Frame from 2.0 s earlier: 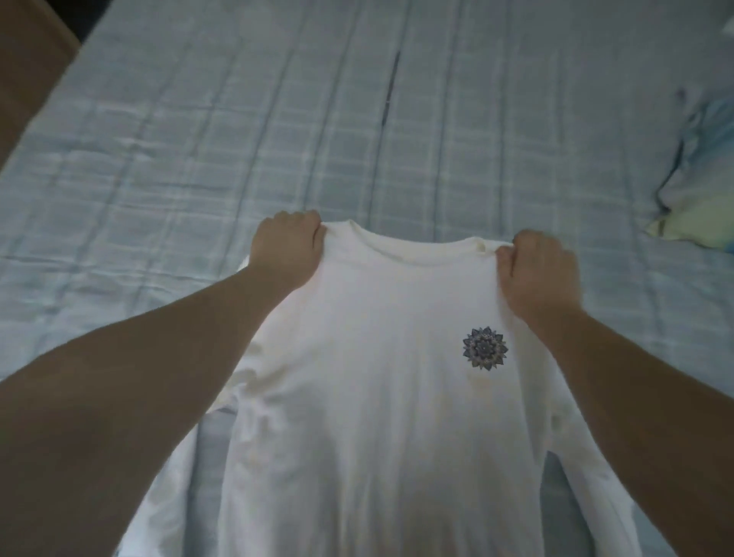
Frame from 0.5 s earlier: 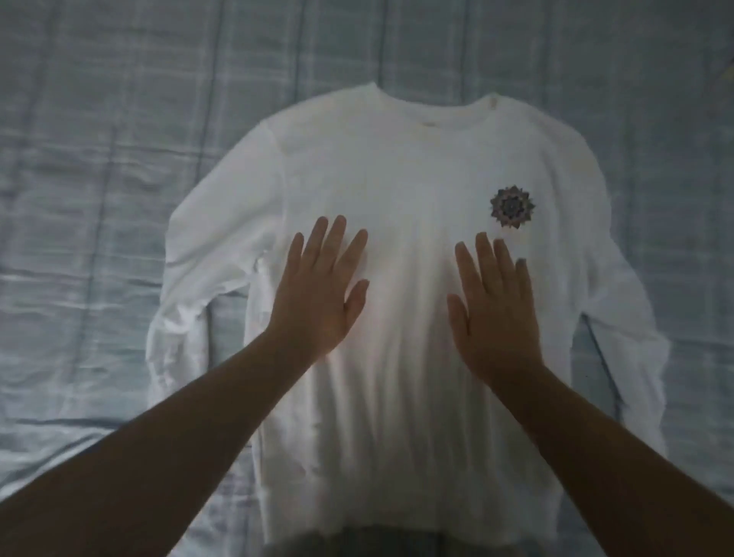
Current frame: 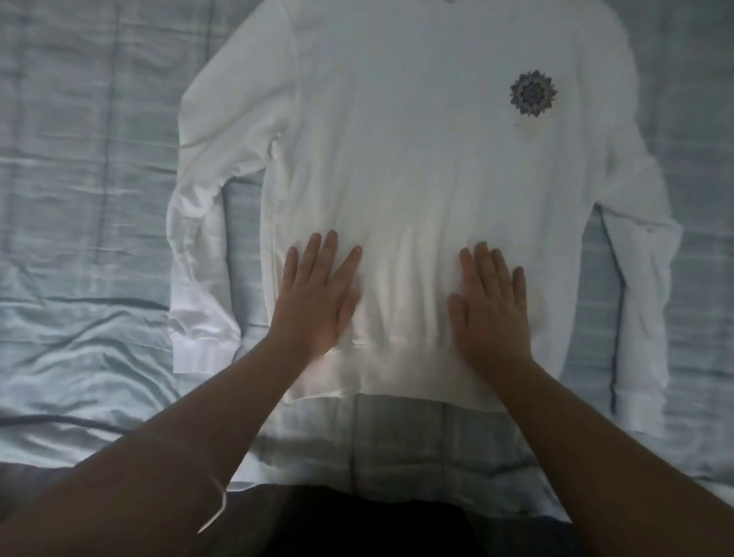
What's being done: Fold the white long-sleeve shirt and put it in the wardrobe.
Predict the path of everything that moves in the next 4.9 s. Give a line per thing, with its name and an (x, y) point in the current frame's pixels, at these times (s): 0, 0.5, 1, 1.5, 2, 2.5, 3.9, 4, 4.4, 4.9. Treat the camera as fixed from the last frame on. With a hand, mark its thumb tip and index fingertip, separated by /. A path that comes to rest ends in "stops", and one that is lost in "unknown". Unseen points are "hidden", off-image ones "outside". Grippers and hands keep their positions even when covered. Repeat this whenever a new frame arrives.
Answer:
white long-sleeve shirt: (427, 195) (427, 189) (425, 198) (420, 196) (367, 206) (130, 167) (140, 154) (118, 137) (368, 174) (430, 173)
left hand: (351, 289)/(351, 251) (302, 351)/(292, 357) (276, 361)/(264, 362) (232, 336)/(205, 326) (165, 320)/(171, 312) outside outside outside (161, 120)/(181, 94) (526, 86)/(519, 46)
right hand: (457, 295)/(469, 255) (535, 361)/(552, 370) (548, 375)/(574, 361) (442, 340)/(461, 295) (182, 297)/(175, 242) (8, 209)/outside (4, 196)/(10, 161) outside (258, 76)/(240, 80) (603, 33)/(576, 53)

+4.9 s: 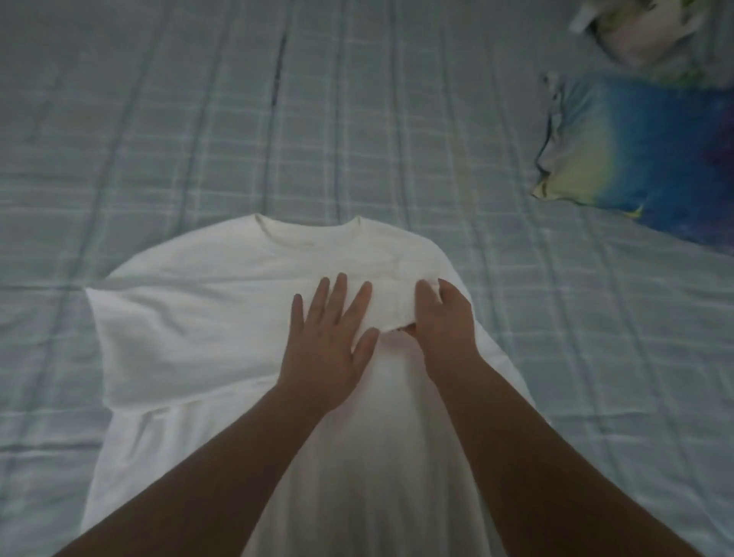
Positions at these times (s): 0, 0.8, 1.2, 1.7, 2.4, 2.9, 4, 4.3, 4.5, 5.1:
white long-sleeve shirt: (292, 419) (292, 413) (292, 413) (317, 428) (419, 421) (461, 422) (458, 397) (456, 389) (422, 384) (404, 401)
left hand: (370, 328)/(363, 287) (394, 352)/(390, 314) (453, 478)/(463, 456) (581, 521)/(582, 532) (669, 440)/(668, 451) (725, 422)/(730, 422) (673, 391)/(665, 364) (683, 354)/(672, 355) (655, 386)/(652, 367) (696, 409)/(670, 381)
right hand: (424, 280)/(410, 289) (407, 343)/(410, 307) (560, 533)/(580, 505) (600, 525)/(609, 516) outside outside outside outside outside outside

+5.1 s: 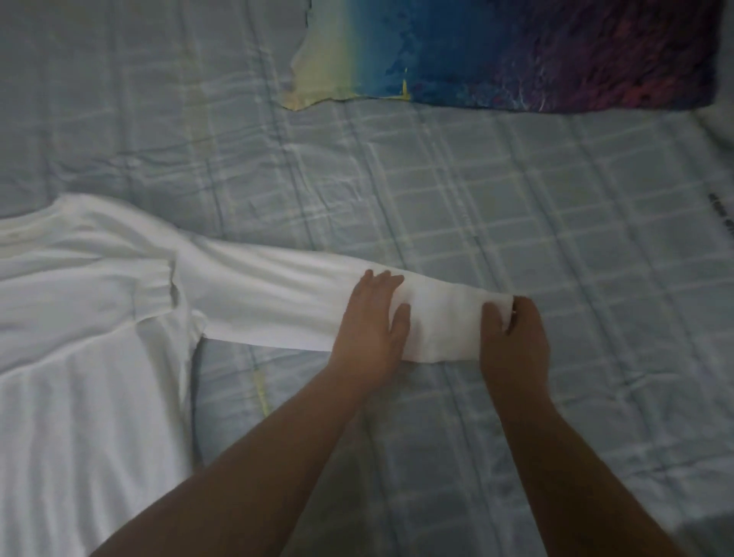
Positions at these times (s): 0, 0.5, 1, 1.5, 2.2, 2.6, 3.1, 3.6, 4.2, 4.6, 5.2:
white long-sleeve shirt: (97, 373) (1, 422) (86, 391) (95, 396) (95, 396) (95, 396) (72, 399) (35, 507) outside (37, 396) (55, 372)
left hand: (404, 305)/(399, 280) (74, 323)/(85, 305) outside outside outside outside outside outside outside outside outside
right hand: (491, 305)/(494, 308) (89, 336)/(110, 284) outside outside outside/(25, 348) outside/(173, 551) outside outside (59, 482)/(56, 476) (73, 291)/(72, 287) (79, 248)/(111, 220)

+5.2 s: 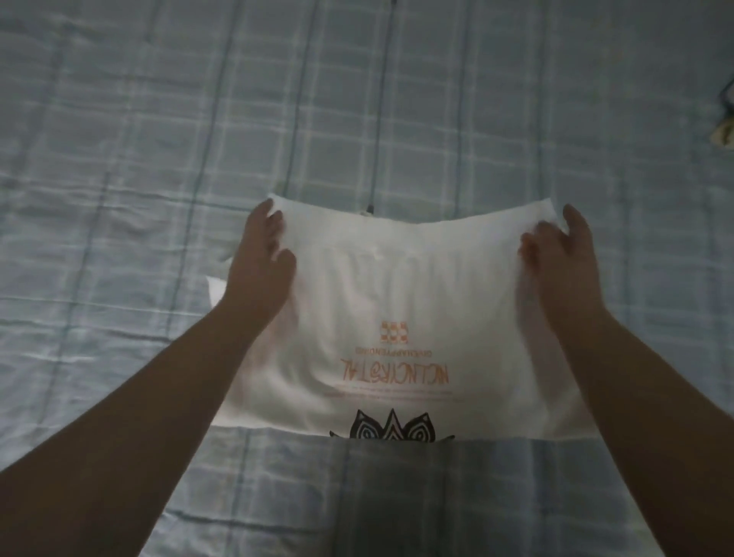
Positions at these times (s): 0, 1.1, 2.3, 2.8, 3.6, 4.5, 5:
white long-sleeve shirt: (401, 322) (403, 328) (407, 333) (353, 343) (311, 321) (299, 333) (299, 333)
left hand: (285, 250)/(270, 205) (300, 384)/(292, 338) (578, 313)/(566, 291) (395, 245)/(397, 233) (216, 281)/(197, 249) (261, 443)/(278, 377) (278, 273)/(278, 232)
right hand: (545, 233)/(563, 211) (519, 386)/(529, 341) (566, 411)/(571, 408) (365, 410)/(389, 367) (224, 450)/(212, 388) (358, 456)/(343, 386) (327, 285)/(339, 242)

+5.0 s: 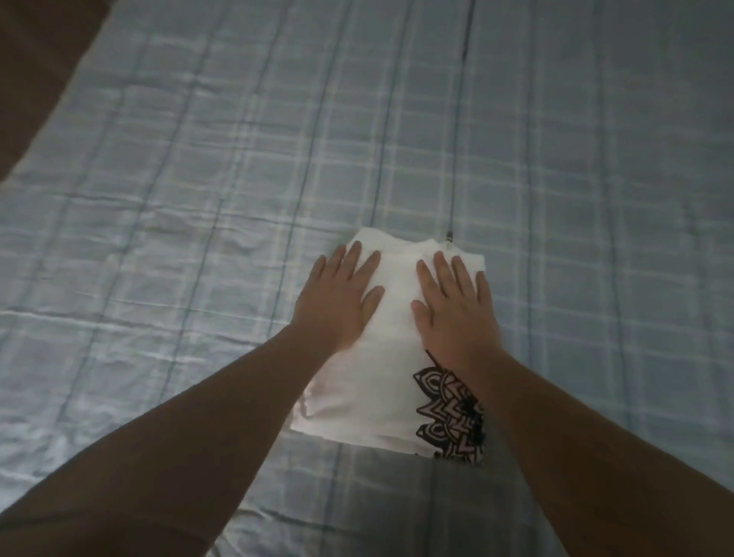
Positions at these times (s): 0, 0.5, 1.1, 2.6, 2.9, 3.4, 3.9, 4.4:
white long-sleeve shirt: (392, 345) (392, 345) (395, 339) (404, 351) (404, 351) (387, 349) (396, 350) outside
left hand: (375, 288)/(372, 251) (351, 319)/(366, 286) (304, 383)/(352, 344) (360, 331)/(339, 292) (383, 355)/(377, 308) (324, 310)/(291, 286) (334, 318)/(328, 347) outside
right hand: (418, 300)/(426, 262) (449, 328)/(437, 293) (475, 417)/(446, 360) (514, 354)/(518, 319) (433, 355)/(441, 306) (482, 331)/(498, 305) (474, 326)/(485, 361) outside/(440, 556)

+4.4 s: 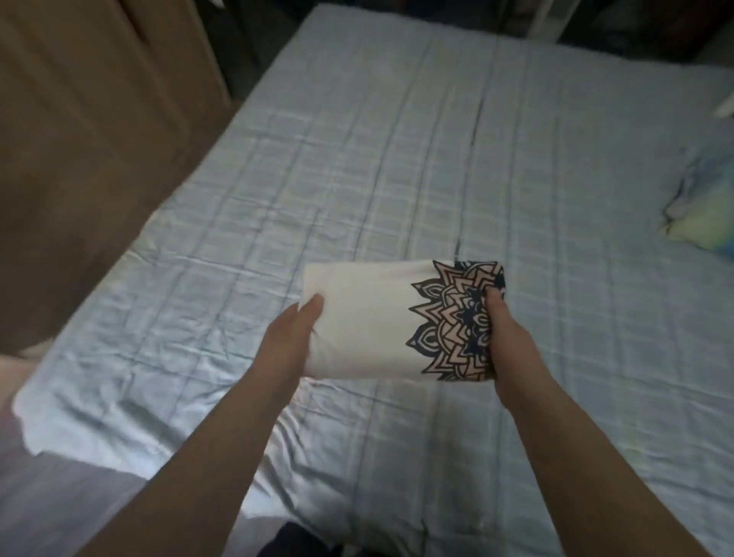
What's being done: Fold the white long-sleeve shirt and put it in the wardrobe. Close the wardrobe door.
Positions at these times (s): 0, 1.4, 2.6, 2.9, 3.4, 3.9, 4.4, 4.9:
white long-sleeve shirt: (401, 320) hidden outside hidden outside stops

